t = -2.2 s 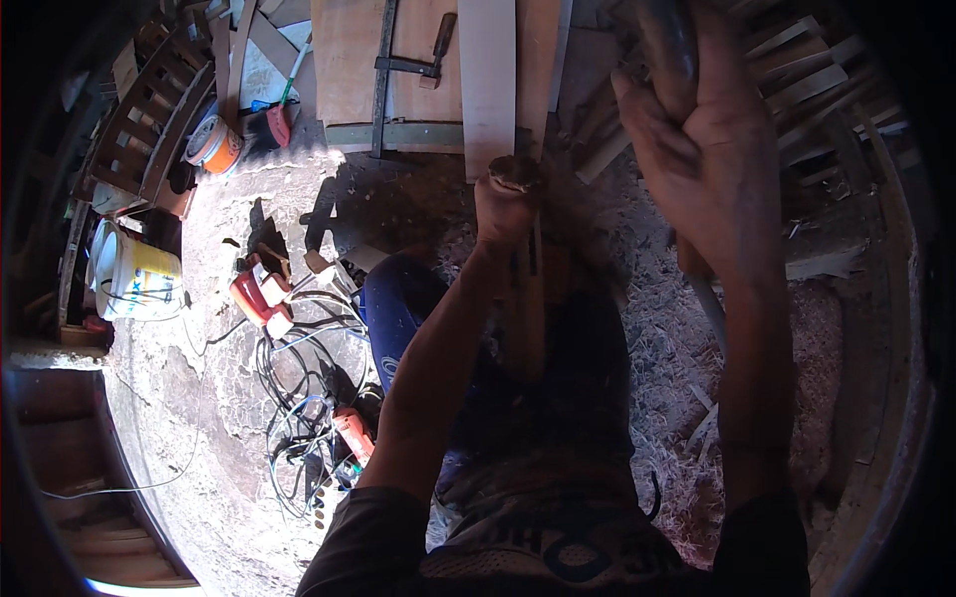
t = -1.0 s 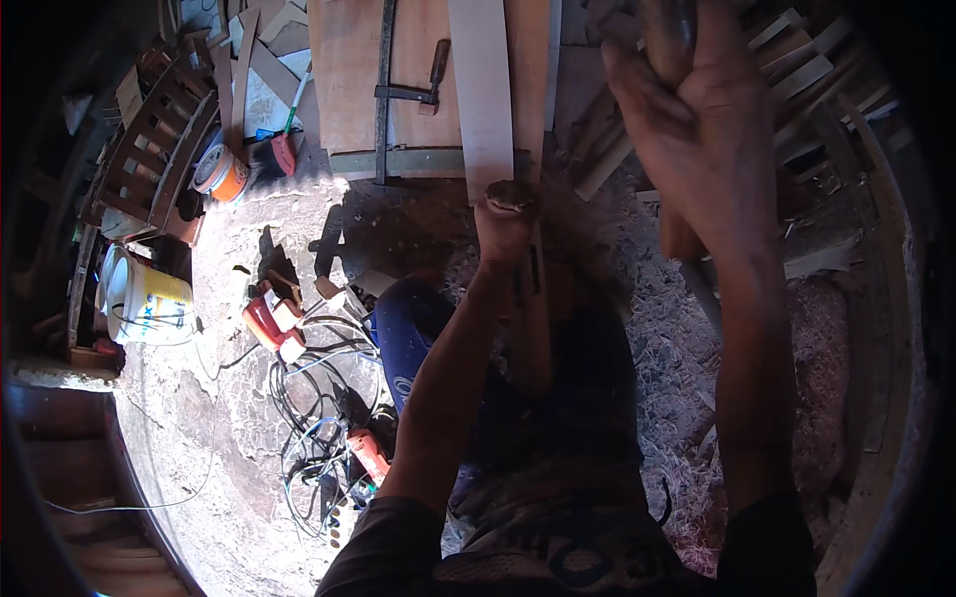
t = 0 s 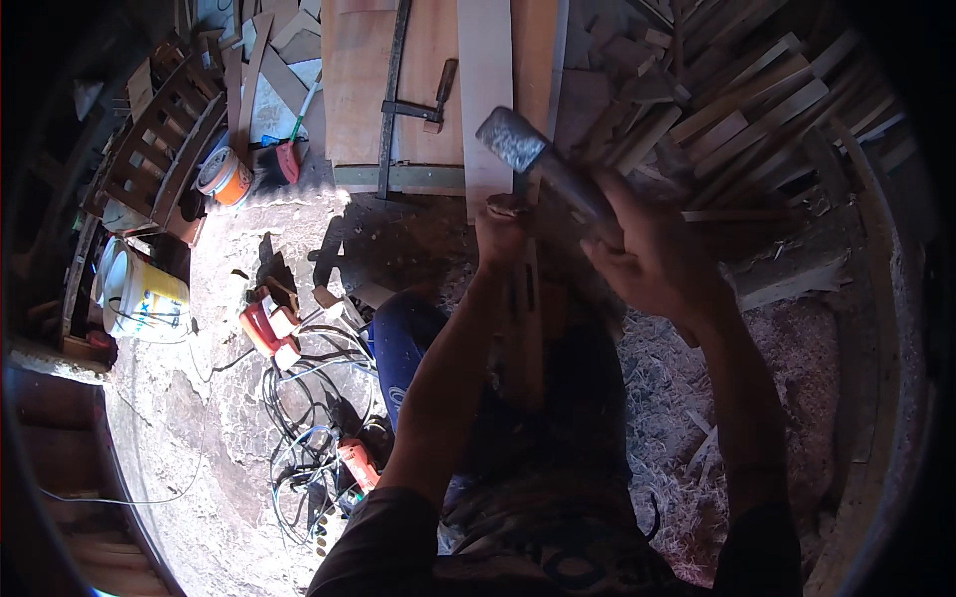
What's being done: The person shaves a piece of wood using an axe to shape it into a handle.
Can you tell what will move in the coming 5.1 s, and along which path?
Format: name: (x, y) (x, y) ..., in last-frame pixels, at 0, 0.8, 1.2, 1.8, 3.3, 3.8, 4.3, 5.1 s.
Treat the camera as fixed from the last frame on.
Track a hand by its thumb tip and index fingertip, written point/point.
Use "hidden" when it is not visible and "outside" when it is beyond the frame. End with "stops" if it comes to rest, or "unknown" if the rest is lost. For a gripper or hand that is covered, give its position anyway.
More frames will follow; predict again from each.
axe with wooden handle: (565, 179) (550, 240) (580, 322) (599, 346) (597, 266) (606, 314) (610, 285) (618, 256)
chisel with battered handle: (506, 209) (491, 204) (485, 202) (539, 215) (494, 245) (521, 255) (522, 286) (512, 275)
left hand: (536, 215)/(536, 212) (543, 232)/(542, 224) (514, 213)/(518, 213) (547, 204)/(538, 211) (533, 248)/(528, 239) (561, 254)/(557, 243) (550, 290)/(549, 274) (552, 301)/(550, 283)
right hand: (603, 239)/(597, 180) (586, 264)/(575, 217) (580, 369)/(600, 323) (589, 414)/(603, 375) (592, 303)/(599, 275) (590, 361)/(604, 324) (600, 340)/(615, 274) (597, 332)/(592, 271)

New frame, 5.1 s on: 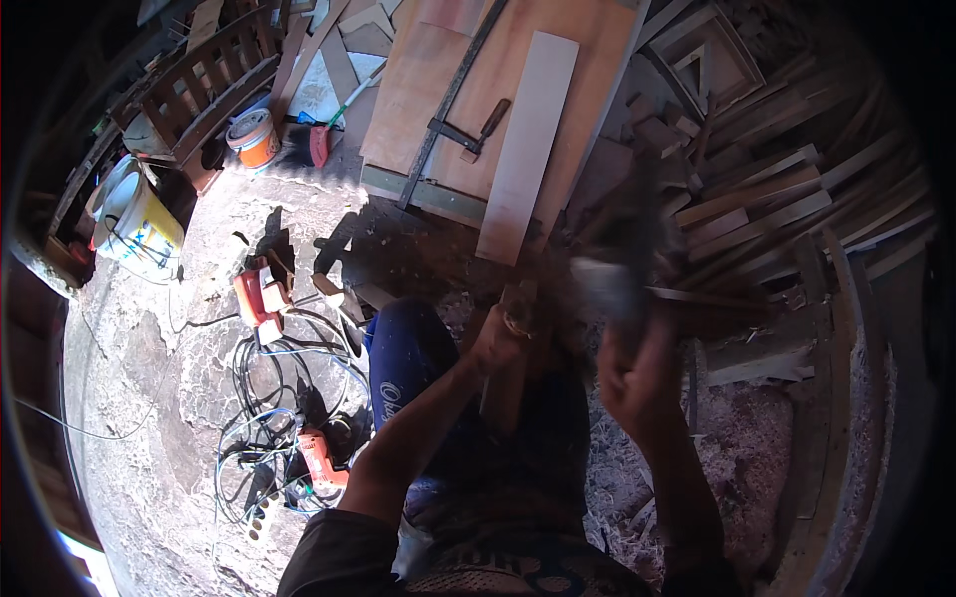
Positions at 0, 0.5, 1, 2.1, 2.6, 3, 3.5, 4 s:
axe with wooden handle: (624, 306) (576, 390) (532, 358) (545, 401) (545, 402) (583, 384) (602, 316) (557, 295)
chisel with battered handle: (517, 307) (525, 310) (514, 226) (524, 262) (536, 270) (532, 270) (528, 273) hidden
left hand: (547, 338)/(549, 322) (558, 315)/(552, 305) (554, 228)/(546, 231) (553, 273)/(548, 266) (562, 283)/(559, 273) (559, 279)/(556, 276) (558, 285)/(558, 271) (558, 286)/(565, 264)
right hand: (592, 367)/(601, 314) (552, 434)/(568, 394) (533, 398)/(538, 366) (531, 433)/(547, 398) (534, 430)/(549, 405) (564, 419)/(573, 393) (597, 356)/(621, 303) (581, 346)/(587, 290)

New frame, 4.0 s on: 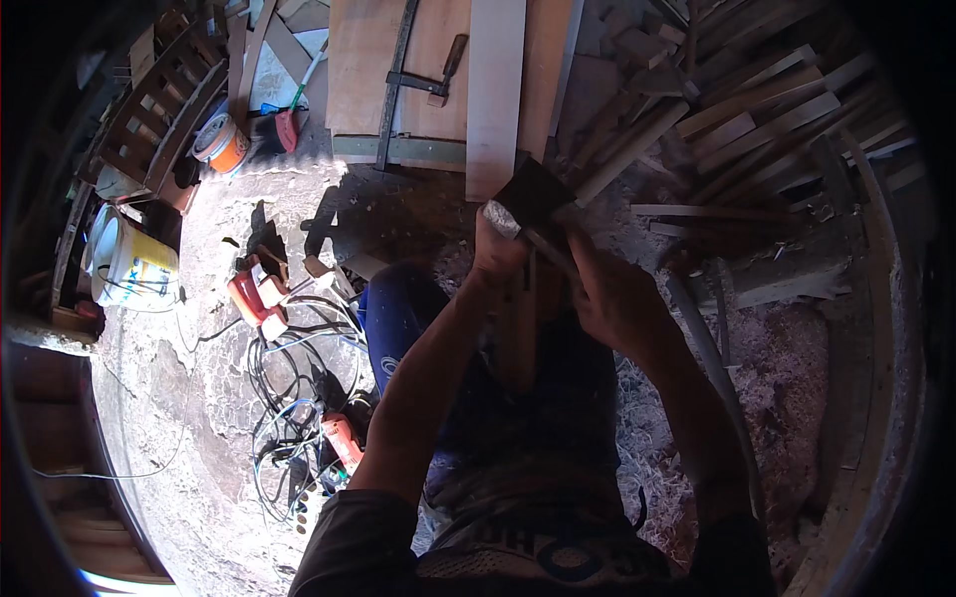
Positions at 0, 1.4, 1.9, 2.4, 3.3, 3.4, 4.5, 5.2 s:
axe with wooden handle: (541, 231) (568, 223) (588, 173) (566, 185) (538, 194) (536, 226) (545, 161) (547, 253)
chisel with battered handle: hidden (522, 216) (512, 208) (514, 192) (513, 212) (513, 212) (511, 207) (514, 257)
left hand: (546, 220)/(548, 195) (546, 212)/(543, 201) (545, 215)/(543, 201) (543, 199)/(543, 190) (545, 211)/(548, 204) (545, 214)/(550, 204) (547, 217)/(549, 203) (545, 235)/(545, 228)
right hand: (580, 285)/(574, 220) (582, 283)/(593, 216) (600, 244)/(612, 159) (595, 244)/(595, 168) (587, 247)/(573, 178) (584, 263)/(570, 202) (593, 232)/(589, 175) (590, 294)/(579, 235)

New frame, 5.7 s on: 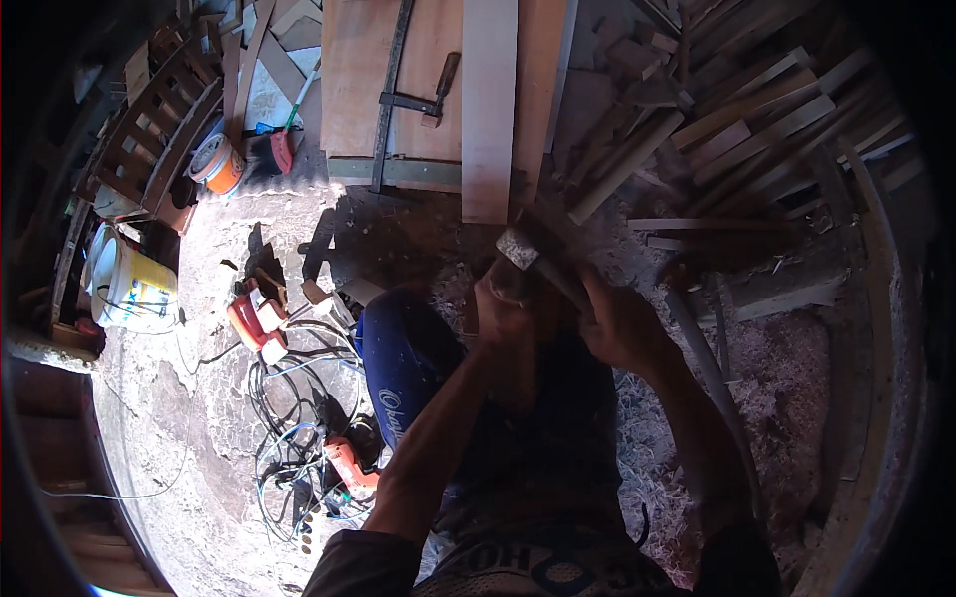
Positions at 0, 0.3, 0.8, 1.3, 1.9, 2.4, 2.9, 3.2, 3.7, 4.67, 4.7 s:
axe with wooden handle: (547, 269) (584, 331) (588, 365) (543, 379) (588, 292) (595, 327) (532, 289) (736, 196) (570, 310) (553, 367) (553, 367)
chisel with battered handle: (506, 282) (491, 200) (510, 214) (451, 175) (483, 250) (501, 253) (502, 271) (502, 282) (508, 256) (506, 224) (506, 224)
left hand: (535, 274)/(530, 262) (511, 209)/(510, 213) (533, 218)/(530, 220) (491, 170)/(485, 181) (526, 247)/(519, 245) (534, 252)/(531, 244) (521, 280)/(522, 269) (531, 290)/(529, 278) (538, 264)/(535, 252) (542, 229)/(538, 217) (542, 229)/(538, 218)
right hand: (588, 322)/(584, 265) (568, 371)/(592, 324) (570, 409)/(593, 369) (587, 418)/(576, 382) (576, 332)/(587, 302) (579, 368)/(589, 336) (579, 326)/(578, 267) (647, 270)/(698, 187) (560, 357)/(580, 309) (542, 408)/(548, 377) (543, 408)/(549, 377)

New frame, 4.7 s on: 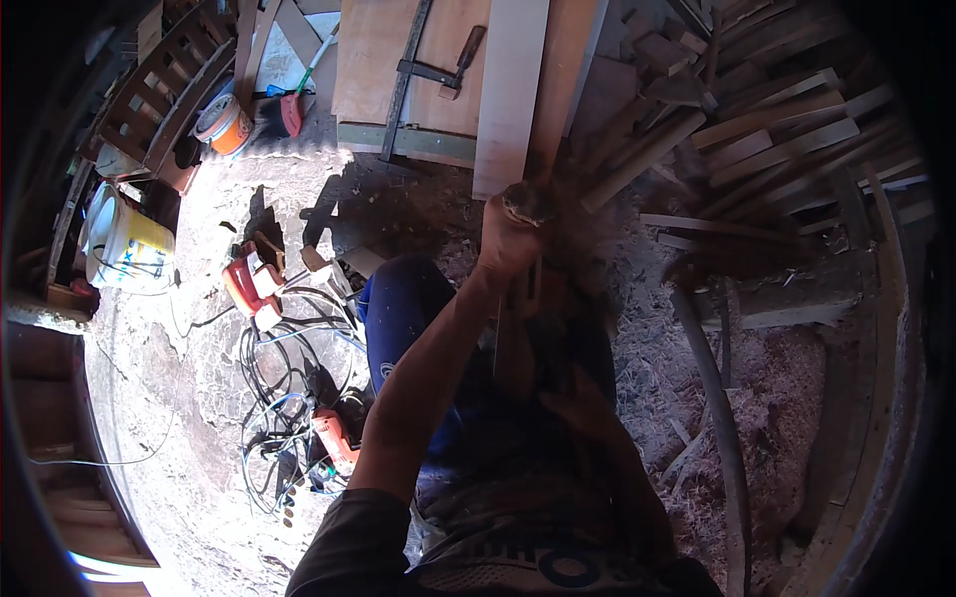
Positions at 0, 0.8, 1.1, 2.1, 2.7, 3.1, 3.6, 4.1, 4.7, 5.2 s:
axe with wooden handle: (556, 355) (555, 353) (555, 354) (604, 314) (565, 229) (567, 240) (557, 234) (735, 130) (769, 136) (603, 213)
right hand: (541, 396)/(550, 365) (543, 398)/(554, 368) (542, 398)/(556, 365) (591, 376)/(613, 319) (600, 290)/(603, 227) (598, 291)/(601, 226) (593, 282)/(593, 217) (651, 202)/(698, 95) (660, 204)/(702, 115) (627, 277)/(645, 205)

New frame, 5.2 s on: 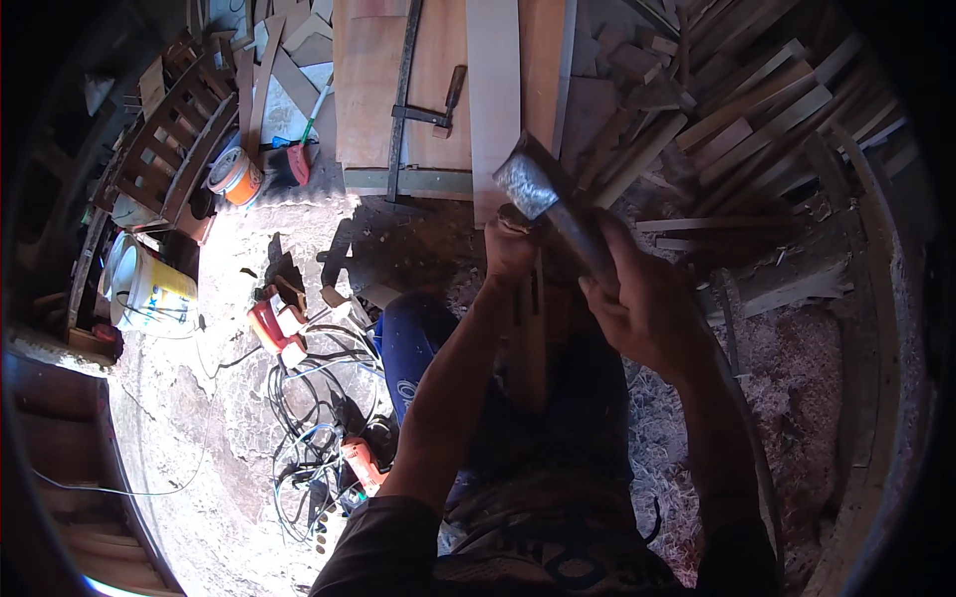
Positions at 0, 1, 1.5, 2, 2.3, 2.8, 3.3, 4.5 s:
axe with wooden handle: (568, 221) (537, 242) (723, 92) (584, 181) (546, 234) (754, 119) (543, 231) (587, 350)
chisel with battered handle: (515, 219) (511, 228) (508, 232) (497, 206) (521, 249) (525, 247) hidden (511, 209)
left hand: (546, 228)/(545, 220) (546, 242)/(544, 230) (537, 230)/(534, 230) (531, 212)/(529, 214) (556, 244)/(550, 233) (547, 248)/(544, 241) (540, 230)/(532, 220) (534, 226)/(532, 221)
right hand: (599, 273)/(601, 207) (592, 261)/(582, 207) (617, 147)/(656, 57) (606, 247)/(615, 168) (598, 261)/(596, 207) (634, 159)/(686, 82) (580, 278)/(577, 230) (571, 395)/(584, 366)

